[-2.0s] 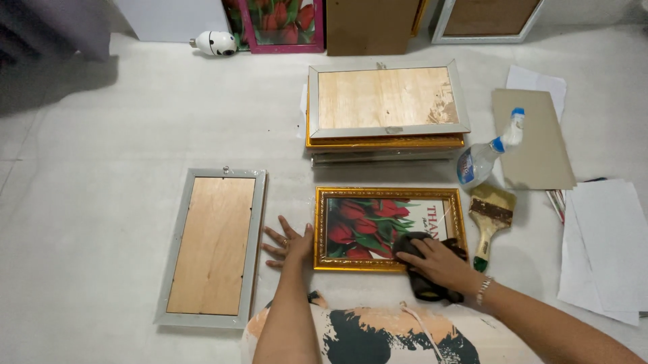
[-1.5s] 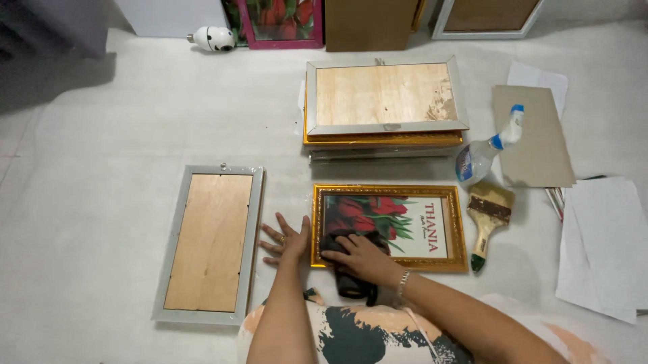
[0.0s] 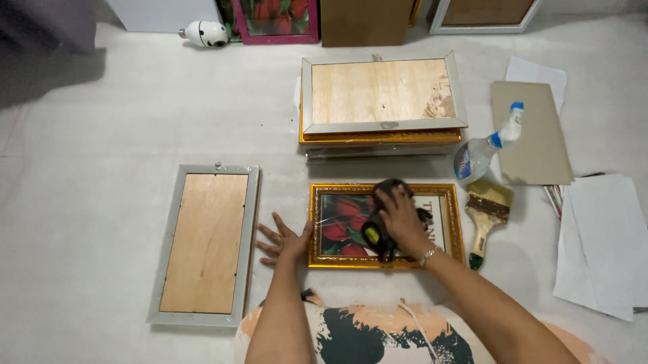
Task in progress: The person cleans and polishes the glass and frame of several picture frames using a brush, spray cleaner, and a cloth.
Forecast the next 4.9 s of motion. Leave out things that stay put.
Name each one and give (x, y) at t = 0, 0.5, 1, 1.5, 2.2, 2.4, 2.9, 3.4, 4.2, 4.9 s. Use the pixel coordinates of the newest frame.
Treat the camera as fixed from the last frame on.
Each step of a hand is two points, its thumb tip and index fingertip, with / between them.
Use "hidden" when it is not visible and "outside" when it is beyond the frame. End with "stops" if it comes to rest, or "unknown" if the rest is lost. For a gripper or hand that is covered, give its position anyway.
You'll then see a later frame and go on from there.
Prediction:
black cloth with yellow label: (389, 218) (375, 212) (347, 254) (331, 270) (317, 223) (321, 269) (330, 202) (361, 249) (405, 226) (422, 244)
left hand: (313, 222)/(272, 214) (313, 224)/(274, 214) (308, 223)/(273, 214) (308, 224)/(273, 213) (298, 224)/(273, 213) (292, 216)/(273, 214) (311, 221)/(272, 213) stops
right hand: (382, 213)/(381, 191) (369, 200)/(362, 181) (337, 247)/(322, 231) (323, 262)/(315, 242) (313, 217)/(307, 201) (321, 265)/(310, 245) (326, 193)/(320, 175) (362, 241)/(346, 225) (404, 226)/(389, 208) (425, 245)/(404, 228)

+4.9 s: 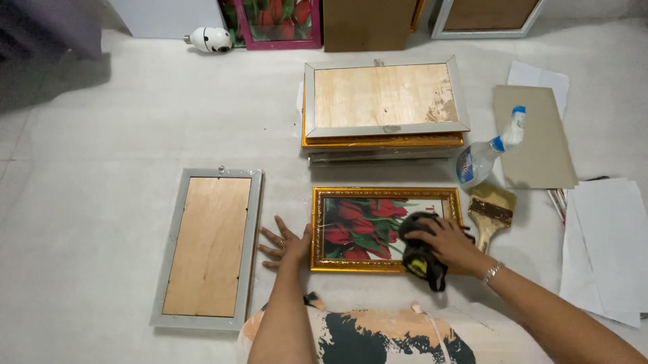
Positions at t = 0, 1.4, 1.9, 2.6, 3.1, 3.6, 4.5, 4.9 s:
black cloth with yellow label: (425, 250) (449, 274) (432, 216) (332, 218) (339, 270) (458, 270) (447, 240) (349, 236)
left hand: (311, 225)/(275, 217) (312, 225)/(275, 217) (313, 226)/(275, 217) (310, 227)/(276, 217) (294, 221)/(275, 218) (297, 223)/(278, 219) (283, 229)/(290, 226) (289, 227)/(298, 223)
right hand: (428, 251)/(407, 234) (451, 280)/(440, 254) (423, 199)/(437, 179) (318, 207)/(312, 187) (329, 274)/(312, 260) (456, 266)/(443, 245) (449, 239)/(445, 213) (336, 236)/(333, 210)

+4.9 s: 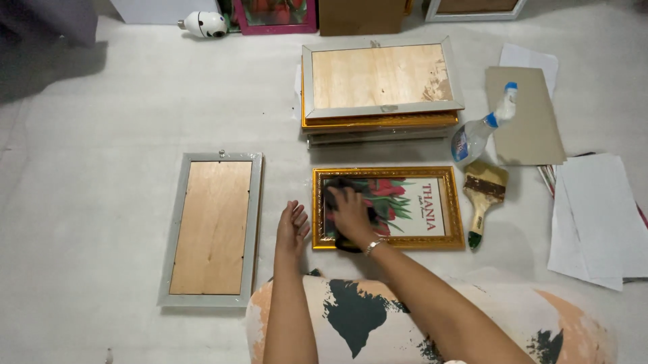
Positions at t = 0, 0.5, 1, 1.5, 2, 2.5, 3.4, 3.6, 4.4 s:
black cloth with yellow label: (346, 212) (437, 203) (341, 197) (420, 211) (368, 225) (374, 241) (515, 233) stops
gold picture frame with red tulip print: (386, 208) (381, 208) (383, 208) (379, 207) (382, 206) (383, 206) (385, 206) (384, 206) (392, 189)
left hand: (289, 204)/(296, 202) (307, 203)/(305, 202) (308, 204)/(307, 201) (314, 210)/(305, 205) (311, 206)/(308, 203) (301, 202)/(307, 209) (317, 212)/(308, 203) (325, 216)/(313, 203) (311, 204)/(307, 190)
right hand: (334, 212)/(331, 186) (438, 190)/(434, 168) (331, 192)/(328, 169) (414, 205)/(409, 177) (363, 213)/(366, 188) (373, 241)/(359, 219) (447, 214)/(452, 198) (443, 207)/(457, 190) (478, 184)/(474, 175)

